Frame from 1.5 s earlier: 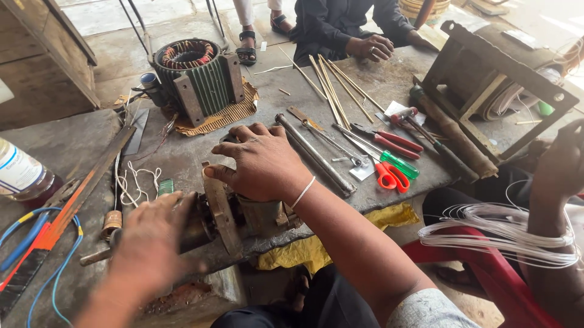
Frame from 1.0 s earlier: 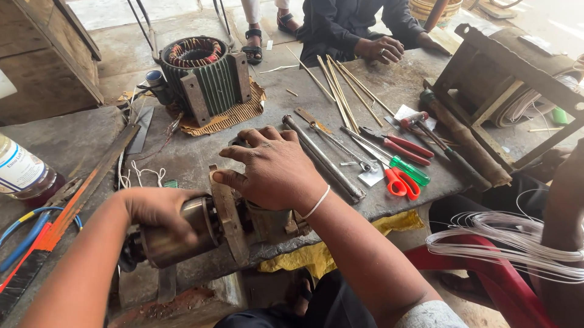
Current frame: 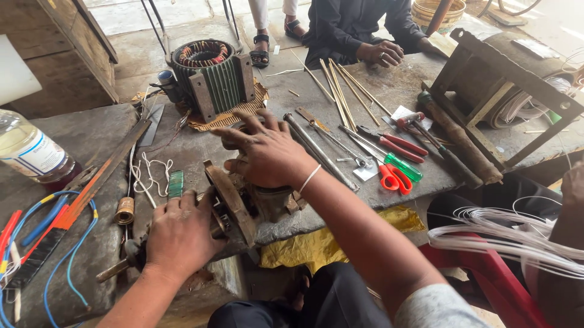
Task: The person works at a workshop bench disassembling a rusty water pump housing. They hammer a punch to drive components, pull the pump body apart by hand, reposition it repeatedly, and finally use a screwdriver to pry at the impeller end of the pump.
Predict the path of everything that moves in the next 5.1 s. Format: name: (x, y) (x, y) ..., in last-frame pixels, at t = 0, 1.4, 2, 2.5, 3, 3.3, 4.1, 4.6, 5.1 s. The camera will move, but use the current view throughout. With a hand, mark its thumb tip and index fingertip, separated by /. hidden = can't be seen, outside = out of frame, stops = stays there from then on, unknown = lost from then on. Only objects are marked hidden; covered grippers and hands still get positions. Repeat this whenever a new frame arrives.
left hand: (227, 244)/(208, 187) (205, 218)/(197, 174) (220, 230)/(202, 180) (207, 213)/(206, 181) (218, 212)/(208, 180) (217, 225)/(202, 189) (208, 212)/(203, 180) (214, 211)/(205, 183) (212, 215)/(203, 184)
right hand: (227, 169)/(213, 131) (215, 162)/(225, 126) (212, 161)/(222, 126) (219, 164)/(226, 129) (221, 158)/(226, 126) (220, 157)/(223, 124) (218, 160)/(223, 127) (215, 159)/(221, 126) (222, 157)/(226, 125)

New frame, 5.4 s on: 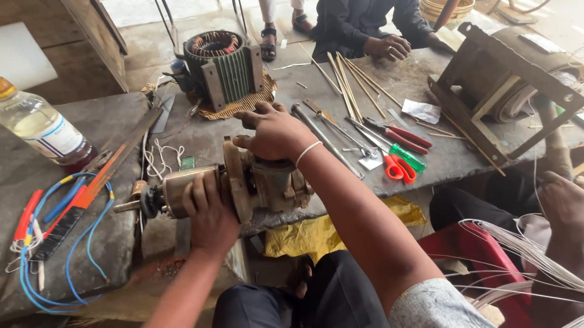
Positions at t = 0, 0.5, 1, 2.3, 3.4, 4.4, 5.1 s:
left hand: (229, 203)/(220, 181) (218, 196)/(214, 162) (226, 206)/(217, 177) (228, 194)/(218, 166) (230, 196)/(223, 165) (218, 192)/(214, 164) (231, 193)/(223, 168)

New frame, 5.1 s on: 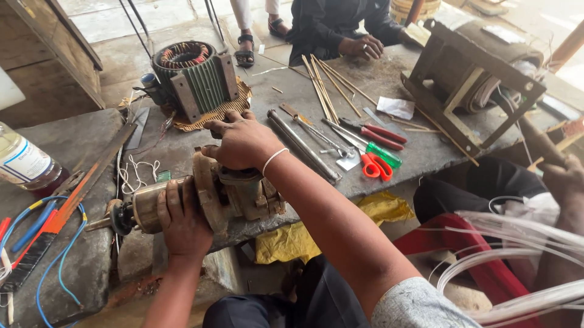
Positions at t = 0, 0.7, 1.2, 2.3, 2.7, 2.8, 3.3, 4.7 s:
long steel tubular wrench: (304, 147) (304, 147) (304, 147) (304, 147) (304, 147) (304, 147) (304, 147) (306, 174)
left hand: (209, 204)/(198, 179) (195, 207)/(187, 180) (197, 202)/(192, 178) (201, 203)/(192, 178) (202, 208)/(190, 187) (206, 210)/(191, 189) (202, 206)/(189, 180) (195, 217)/(188, 187)
right hand: (201, 153)/(204, 123) (200, 157)/(204, 125) (199, 156)/(204, 124) (200, 158)/(205, 127) (198, 158)/(204, 126) (200, 157)/(205, 125) (200, 157)/(205, 125) (318, 183)/(305, 190)

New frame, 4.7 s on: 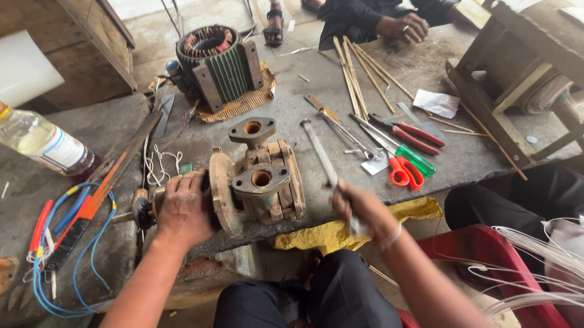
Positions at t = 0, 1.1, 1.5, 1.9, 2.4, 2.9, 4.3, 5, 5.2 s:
rusty water pump with rotor and shaft: (226, 193) (214, 197) (214, 196) (216, 197) (213, 197) (224, 189) (217, 195) stops
long steel tubular wrench: (329, 173) (345, 208) (315, 210) (309, 212) (302, 214) (314, 143) (321, 155) stops
left hand: (216, 210)/(210, 180) (224, 210)/(210, 175) (223, 210)/(208, 176) (224, 210)/(209, 176) (221, 208)/(206, 177) (207, 214)/(195, 168) (212, 202)/(200, 174) (212, 203)/(197, 185) (214, 205)/(198, 171)
right hand: (341, 182)/(328, 188) (337, 213)/(331, 229) (320, 223)/(321, 242) (368, 192)/(366, 206) (303, 234)/(298, 240) (318, 156)/(321, 137) (198, 149)/(209, 120) (192, 149)/(208, 120) (192, 146)/(207, 119)

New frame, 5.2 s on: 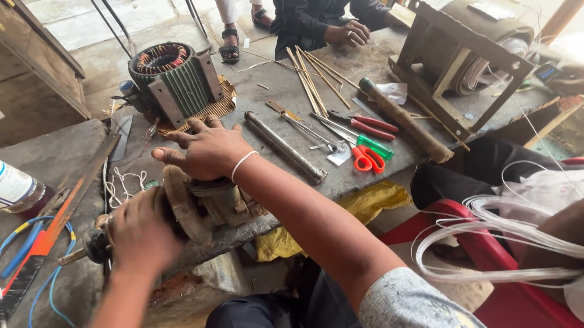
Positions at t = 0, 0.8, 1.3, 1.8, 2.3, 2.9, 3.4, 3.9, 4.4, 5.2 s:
rusty water pump with rotor and shaft: (185, 208) (188, 207) (189, 205) (188, 208) (198, 197) (197, 190) (203, 187) (206, 183) (190, 183) (202, 181)
left hand: (186, 218)/(164, 185) (186, 215)/(169, 192) (183, 218)/(165, 188) (185, 218)/(168, 195) (182, 209)/(171, 190) (239, 310)/(238, 295) (227, 303)/(225, 284) (200, 195)/(173, 185) (151, 278)/(97, 272) (168, 270)/(126, 248)
right hand: (154, 158)/(168, 131) (157, 158)/(170, 132) (158, 155)/(170, 132) (158, 157)/(171, 131) (192, 155)/(170, 145) (180, 126)/(185, 114) (257, 151)/(268, 123) (233, 142)/(240, 120) (230, 129)/(235, 110) (248, 135)/(248, 117)

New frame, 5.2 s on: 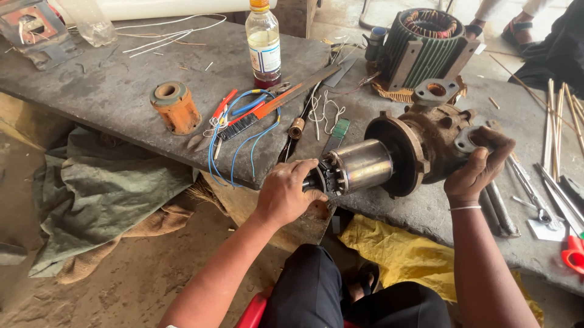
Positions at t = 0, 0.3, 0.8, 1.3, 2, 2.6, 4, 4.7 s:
green-handled screwdriver: (561, 196) (561, 196) (561, 196) (561, 196) (561, 196) (561, 196) (561, 196) (508, 260)
left hand: (327, 199)/(314, 161) (319, 200)/(306, 154) (320, 199)/(304, 157) (322, 201)/(304, 157) (319, 203)/(301, 153) (321, 199)/(306, 152) (271, 220)/(277, 216) (308, 212)/(300, 183)
right hand: (484, 149)/(486, 130) (478, 150)/(479, 135) (475, 151)/(474, 134) (473, 149)/(474, 133) (471, 149)/(472, 134) (472, 145)/(472, 130) (522, 205)/(543, 197) (510, 297)/(506, 284)

